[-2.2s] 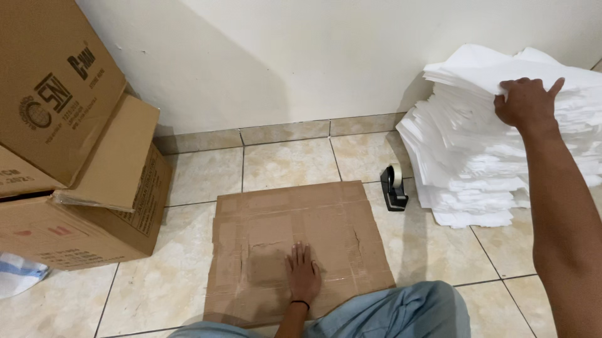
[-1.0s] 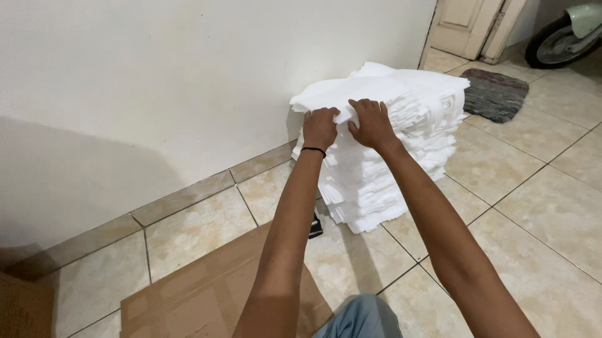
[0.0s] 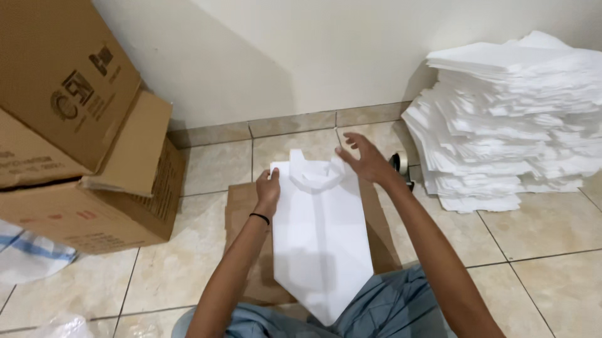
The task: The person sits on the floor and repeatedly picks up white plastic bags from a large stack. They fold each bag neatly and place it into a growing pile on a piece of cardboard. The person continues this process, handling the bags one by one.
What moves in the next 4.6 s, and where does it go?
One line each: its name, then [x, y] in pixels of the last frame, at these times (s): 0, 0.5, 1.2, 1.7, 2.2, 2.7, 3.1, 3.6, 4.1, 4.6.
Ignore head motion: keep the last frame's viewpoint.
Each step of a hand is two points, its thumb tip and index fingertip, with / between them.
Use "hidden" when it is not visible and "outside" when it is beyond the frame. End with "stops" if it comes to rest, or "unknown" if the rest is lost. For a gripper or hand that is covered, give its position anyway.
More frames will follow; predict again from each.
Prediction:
white tote bag: hidden hidden hidden hidden hidden hidden hidden [513, 47] [515, 50] [369, 104]
left hand: [275, 170]/[276, 172] [278, 212]/[267, 203] [300, 232]/[286, 221] [302, 234]/[285, 222] [299, 211]/[296, 192] [313, 236]/[304, 220] [375, 165]/[377, 161] [482, 69]/[508, 45] [506, 35]/[514, 39] [327, 62]/[332, 67]
right hand: [337, 152]/[345, 136] [323, 259]/[330, 238] [310, 182]/[308, 187] [319, 188]/[322, 176] [319, 216]/[317, 198] [327, 235]/[330, 222] [408, 150]/[405, 150] [541, 71]/[545, 41] [535, 59]/[549, 40] [413, 77]/[420, 72]

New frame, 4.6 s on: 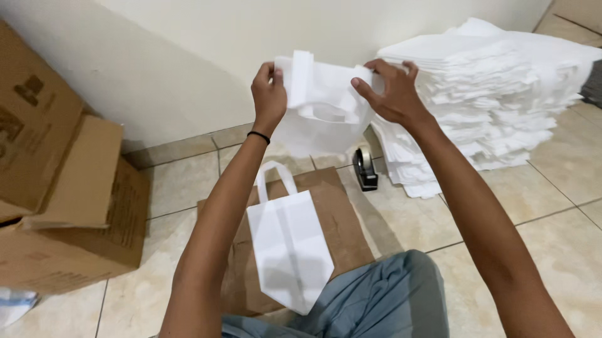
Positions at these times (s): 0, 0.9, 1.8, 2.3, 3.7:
white tote bag: [322, 108] [292, 253] [291, 247] [286, 244] [292, 243]
left hand: [276, 70]/[282, 75] [255, 230]/[249, 225] [252, 221]/[245, 224] [253, 231]/[250, 229] [285, 186]/[286, 181]
right hand: [353, 80]/[363, 73] [308, 215]/[315, 202] [306, 210]/[311, 205] [307, 219]/[312, 211] [328, 170]/[323, 166]

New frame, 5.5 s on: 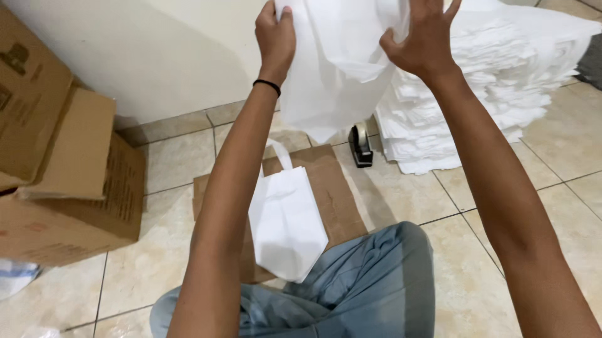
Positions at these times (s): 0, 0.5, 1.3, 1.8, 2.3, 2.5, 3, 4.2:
white tote bag: [337, 61] [285, 249] [293, 256] [292, 256] [279, 235] [277, 225] [277, 231] [276, 223]
left hand: [288, 10]/[290, 18] [247, 201]/[249, 200] [264, 231]/[260, 222] [262, 231]/[261, 222] [249, 202]/[251, 193] [246, 192]/[245, 182] [262, 211]/[247, 202] [262, 197]/[253, 194]
right hand: [392, 32]/outside [296, 171]/[299, 174] [289, 209]/[282, 198] [289, 211]/[281, 202] [278, 172]/[277, 170] [276, 167]/[275, 166] [286, 200]/[299, 177] [291, 160]/[288, 159]

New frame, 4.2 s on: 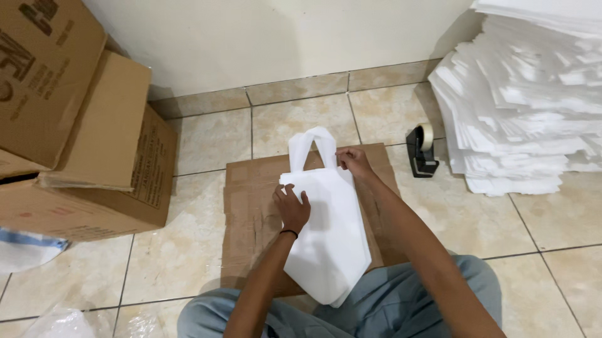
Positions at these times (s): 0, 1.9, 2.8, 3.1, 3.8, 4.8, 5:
white tote bag: [325, 233] [338, 256] hidden hidden hidden hidden hidden
white tote bag: hidden [414, 109] [343, 288] [341, 279] [319, 246] [328, 231] [326, 230]
left hand: [303, 193]/[294, 189] [330, 34]/[329, 36] [298, 232]/[295, 225] [301, 232]/[298, 224] [289, 192]/[291, 186] [292, 206]/[282, 196] [291, 206]/[282, 194]

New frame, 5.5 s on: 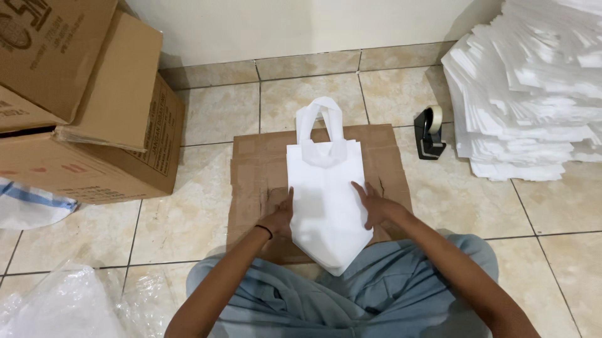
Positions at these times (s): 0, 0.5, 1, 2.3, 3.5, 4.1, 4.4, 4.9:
white tote bag: [327, 204] [322, 204] [322, 190] [329, 160] [329, 160] hidden hidden hidden
white tote bag: hidden hidden hidden outside [369, 144] [321, 227] [325, 225] [328, 215]
left hand: [291, 231]/[293, 193] [302, 248]/[296, 203] [292, 228]/[295, 189] [583, 19]/outside [320, 53]/[320, 57] [289, 179]/[288, 172] [302, 183]/[295, 179] [314, 176]/[305, 152]
right hand: [367, 230]/[354, 184] [365, 242]/[347, 194] [358, 228]/[349, 189] outside [389, 114]/[404, 32] [324, 170]/[336, 171] [329, 167]/[337, 162] [334, 146]/[330, 137]

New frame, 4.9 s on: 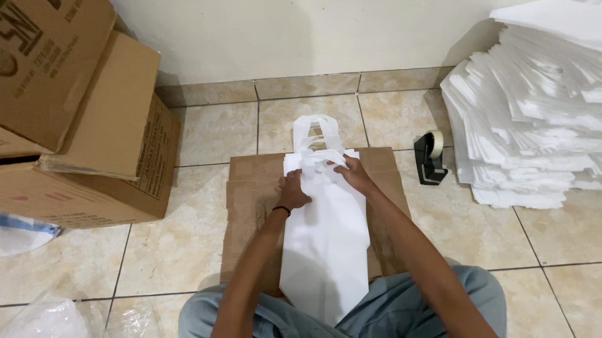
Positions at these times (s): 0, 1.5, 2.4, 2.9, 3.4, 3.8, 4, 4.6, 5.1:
white tote bag: [325, 240] [323, 206] [352, 201] [352, 201] [352, 201] [352, 201] hidden hidden hidden
white tote bag: hidden hidden hidden [589, 27] [567, 56] [402, 92] [353, 175] [336, 231] [333, 230]
left hand: [311, 197]/[302, 172] [295, 192]/[288, 195] [440, 104]/[433, 101] [547, 65]/[574, 50] [574, 22]/[566, 29] [365, 29]/[367, 24] [300, 125]/[307, 127] [297, 190]/[294, 180] [302, 182]/[300, 177]
right hand: [332, 168]/[328, 159] [346, 180]/[357, 172] [484, 90]/[484, 78] outside outside [484, 22]/[493, 7] [378, 96]/[380, 90] [341, 178]/[342, 168] [336, 172]/[339, 170]

